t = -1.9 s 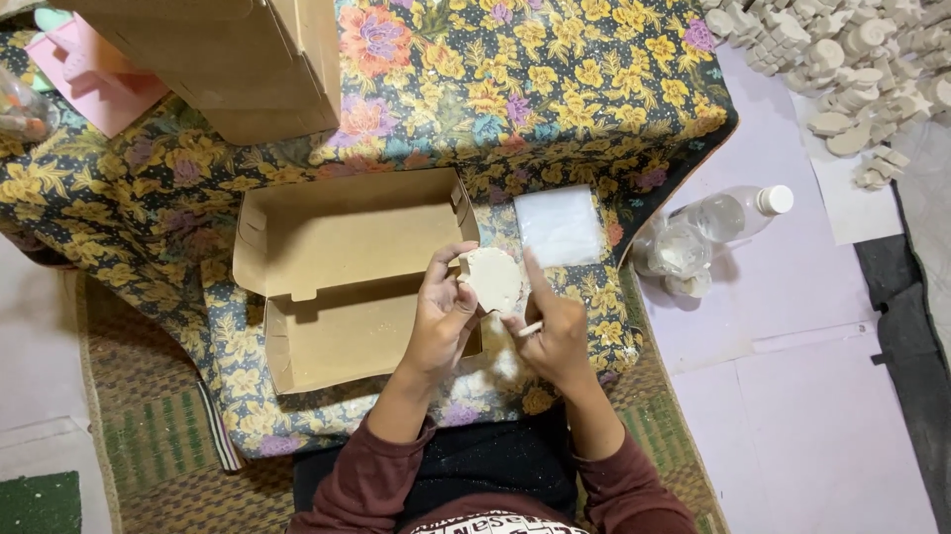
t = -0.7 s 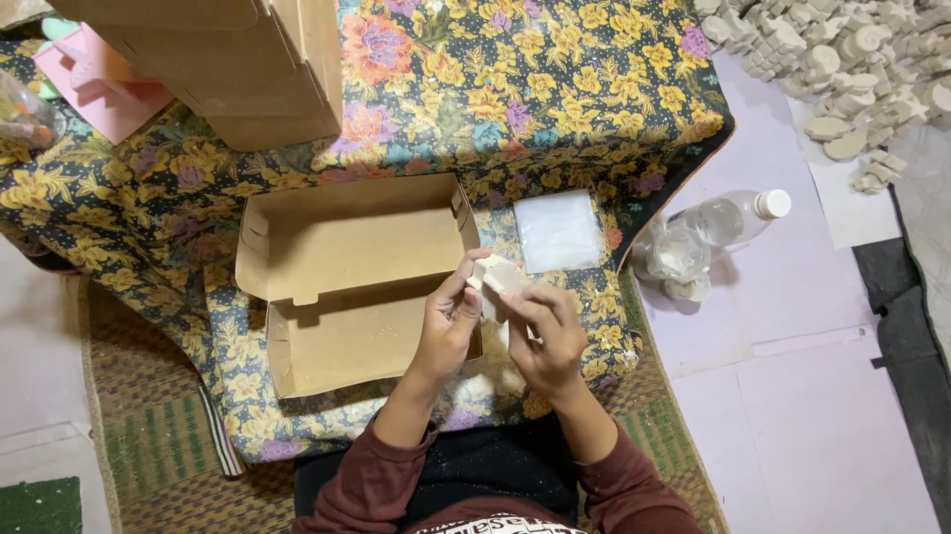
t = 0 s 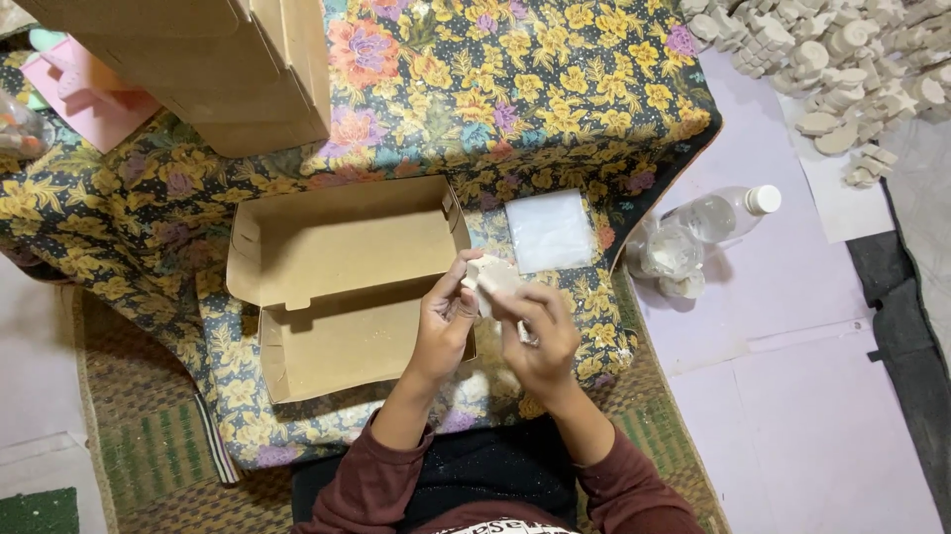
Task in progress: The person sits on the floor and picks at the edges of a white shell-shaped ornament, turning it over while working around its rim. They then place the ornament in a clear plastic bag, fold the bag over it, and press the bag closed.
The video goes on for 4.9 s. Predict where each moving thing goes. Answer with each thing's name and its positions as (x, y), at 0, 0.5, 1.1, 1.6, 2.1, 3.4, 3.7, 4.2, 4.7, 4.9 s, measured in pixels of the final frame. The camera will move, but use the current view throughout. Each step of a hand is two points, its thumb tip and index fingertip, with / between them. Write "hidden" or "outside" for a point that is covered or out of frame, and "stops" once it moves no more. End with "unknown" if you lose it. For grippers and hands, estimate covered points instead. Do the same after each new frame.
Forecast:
small white-handled brush tool: (520, 325) (529, 325) (519, 328) (540, 314) (527, 306) (531, 310) (530, 323) (533, 323) (521, 334) (535, 328)
left hand: (473, 291)/(479, 249) (468, 293)/(471, 254) (464, 295)/(456, 261) (472, 304)/(465, 269) (477, 301)/(450, 240) (478, 287)/(483, 251) (478, 287)/(471, 247) (485, 292)/(475, 251) stops
right hand: (502, 300)/(500, 301) (515, 298)/(512, 296) (505, 314)/(503, 312) (524, 294)/(522, 293) (526, 305)/(520, 293) (521, 299)/(521, 298) (511, 305)/(513, 305) (510, 303)/(513, 310) (497, 320)/(502, 322) (512, 309)/(513, 310)

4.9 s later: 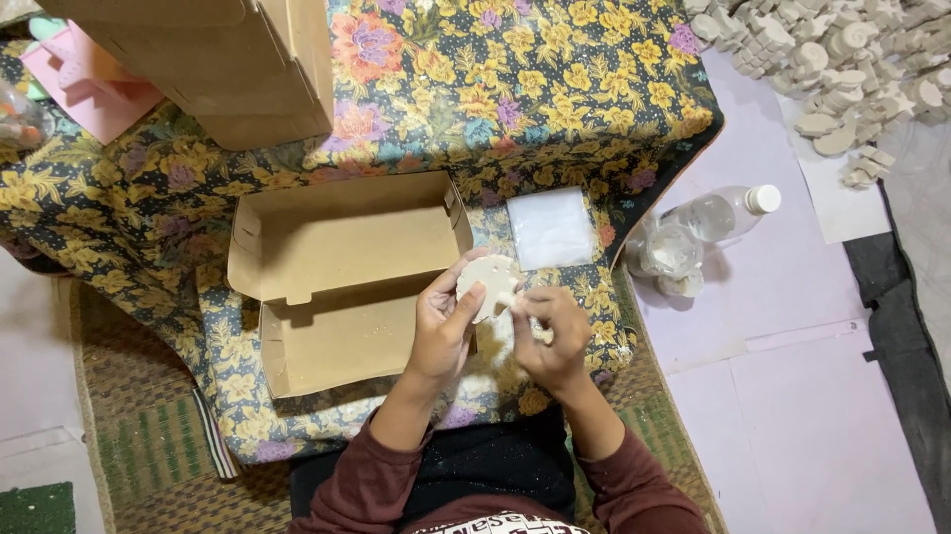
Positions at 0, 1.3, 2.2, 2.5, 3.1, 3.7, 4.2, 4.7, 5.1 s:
small white-handled brush tool: (535, 325) (538, 322) (529, 296) (500, 330) (516, 320) (504, 337) (522, 308) (522, 320) (527, 326)
left hand: (483, 284)/(482, 247) (468, 275)/(479, 249) (459, 273)/(479, 264) stops
right hand: (513, 305)/(513, 307) (528, 313)/(525, 301) (531, 299)/(524, 275) (494, 328)/(492, 326) (497, 307)/(501, 312) (488, 326)/(488, 336) (507, 291)/(510, 303) (508, 301)/(504, 299) (510, 304)/(509, 306)

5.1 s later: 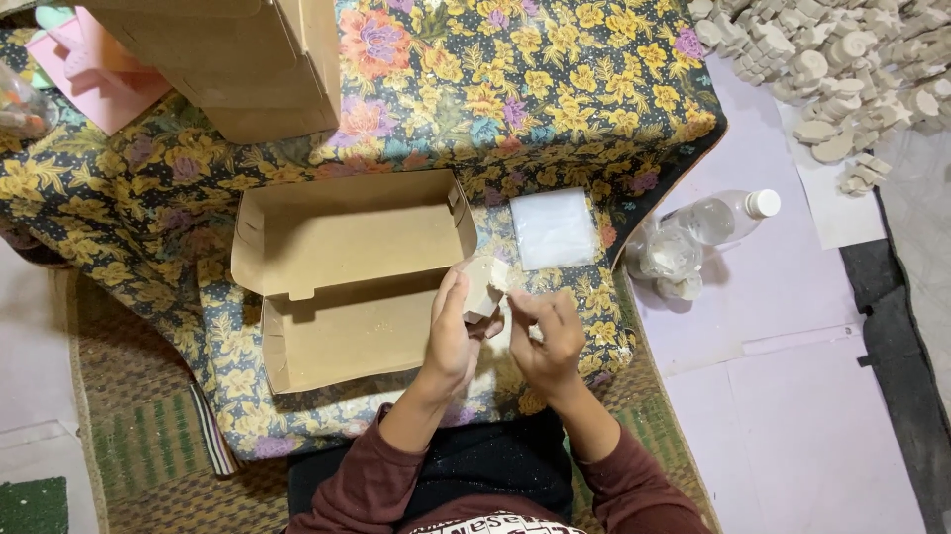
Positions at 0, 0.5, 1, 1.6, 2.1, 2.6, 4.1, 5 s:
small white-handled brush tool: (530, 325) (518, 326) (542, 320) (535, 315) (533, 320) (532, 315) (518, 345) (541, 303)
left hand: (460, 272)/(479, 254) (456, 268)/(476, 252) (462, 272)/(479, 257) (466, 274)/(482, 260) (468, 275)/(484, 263) (467, 275)/(484, 265) (447, 282)/(448, 258) (479, 279)/(491, 242)
right hand: (514, 303)/(514, 305) (506, 309)/(502, 312) (528, 304)/(524, 304) (511, 299)/(513, 298) (516, 301)/(516, 303) (515, 298)/(510, 303) (499, 342)/(500, 302) (506, 306)/(521, 263)

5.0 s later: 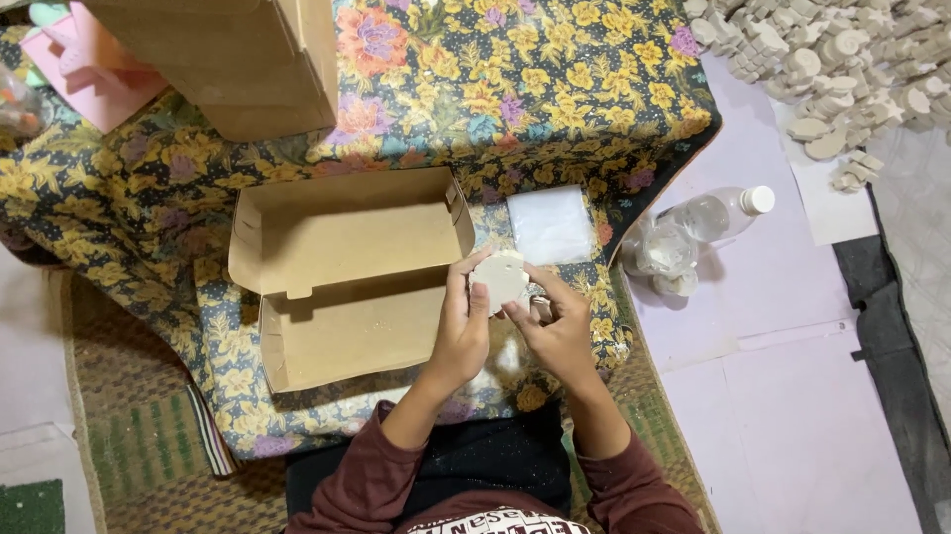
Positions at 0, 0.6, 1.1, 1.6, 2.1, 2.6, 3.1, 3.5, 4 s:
white shell-shaped ornament: (499, 280) (488, 286) (488, 299) (487, 308) (485, 315) (479, 313) (475, 316) (475, 311) (474, 309)
small white-handled brush tool: (538, 303) (550, 307) (531, 310) (556, 289) (539, 306) (567, 290) (531, 310) (530, 305) (568, 287)
left hand: (476, 279)/(487, 243) (454, 276)/(499, 249) (471, 282)/(492, 326) (465, 282)/(479, 343) (460, 281)/(480, 356) (450, 277)/(486, 329) (445, 281)/(485, 333) (450, 272)/(489, 326) (439, 276)/(481, 322)
right hand: (503, 306)/(517, 263) (544, 302)/(536, 291) (519, 310)/(511, 306) (536, 285)/(526, 284) (520, 305)/(503, 306) (543, 281)/(528, 285) (510, 303)/(501, 310) (509, 302)/(501, 305) (540, 281)/(533, 281)

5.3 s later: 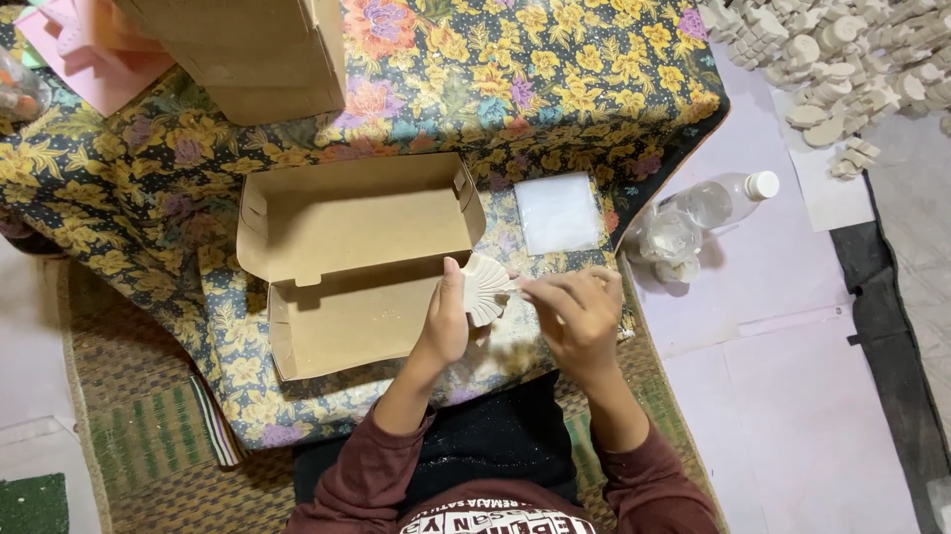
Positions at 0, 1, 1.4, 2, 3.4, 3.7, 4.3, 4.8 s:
white shell-shaped ornament: (484, 289) (485, 288) (477, 286) (475, 286) (468, 279) (459, 277) stops
small white-handled brush tool: (547, 285) (552, 277) (551, 282) (536, 287) (537, 286) (529, 287) (526, 289) (534, 282)
left hand: (453, 272)/(510, 291) (448, 259)/(506, 299) (442, 257)/(505, 276) (439, 259)/(492, 299) (430, 258)/(484, 289) (423, 257)/(471, 255) (422, 261)/(456, 234) (423, 265)/(455, 235)
right hand: (527, 288)/(523, 286) (535, 270)/(526, 272) (534, 282)/(528, 284) (517, 282)/(507, 286) (525, 281)/(514, 284) (509, 282)/(500, 283) (505, 279)/(492, 287) (516, 277)/(509, 279)

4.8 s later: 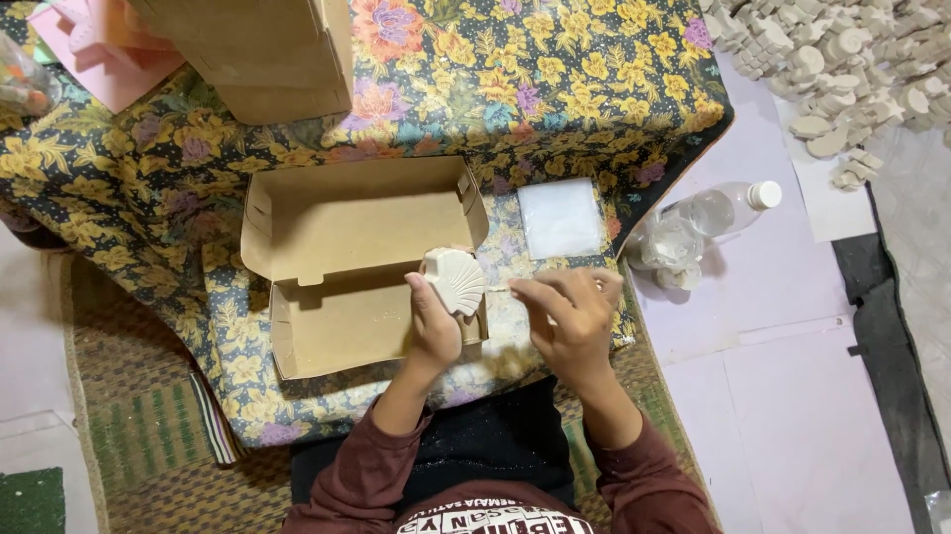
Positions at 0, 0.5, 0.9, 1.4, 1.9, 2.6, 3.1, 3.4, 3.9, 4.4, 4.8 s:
white shell-shaped ornament: (453, 280) (463, 281) (454, 280) (464, 278) (451, 284) (458, 279) (450, 275) (472, 258) (490, 266) (489, 265) (496, 270)
small white-handled brush tool: (535, 286) (528, 298) (534, 291) (533, 296) (537, 287) (531, 302) (553, 275) (545, 283) (524, 304) (548, 287) (524, 296)
left hand: (425, 267)/(457, 238) (431, 270)/(458, 239) (416, 278)/(444, 244) (427, 288)/(468, 250) (415, 289)/(457, 253) (422, 286)/(451, 241) (414, 285)/(438, 239) (438, 275)/(456, 224) (468, 293)/(469, 235) (474, 292)/(471, 233) (493, 306)/(490, 243)
right hand: (517, 281)/(510, 283) (501, 287)/(491, 292) (519, 285)/(508, 289) (512, 286)/(501, 294) (526, 279)/(512, 286) (511, 288)/(499, 298) (535, 273)/(526, 275) (544, 286)/(539, 278) (511, 296)/(512, 293) (534, 264)/(534, 265) (518, 283)/(520, 280)

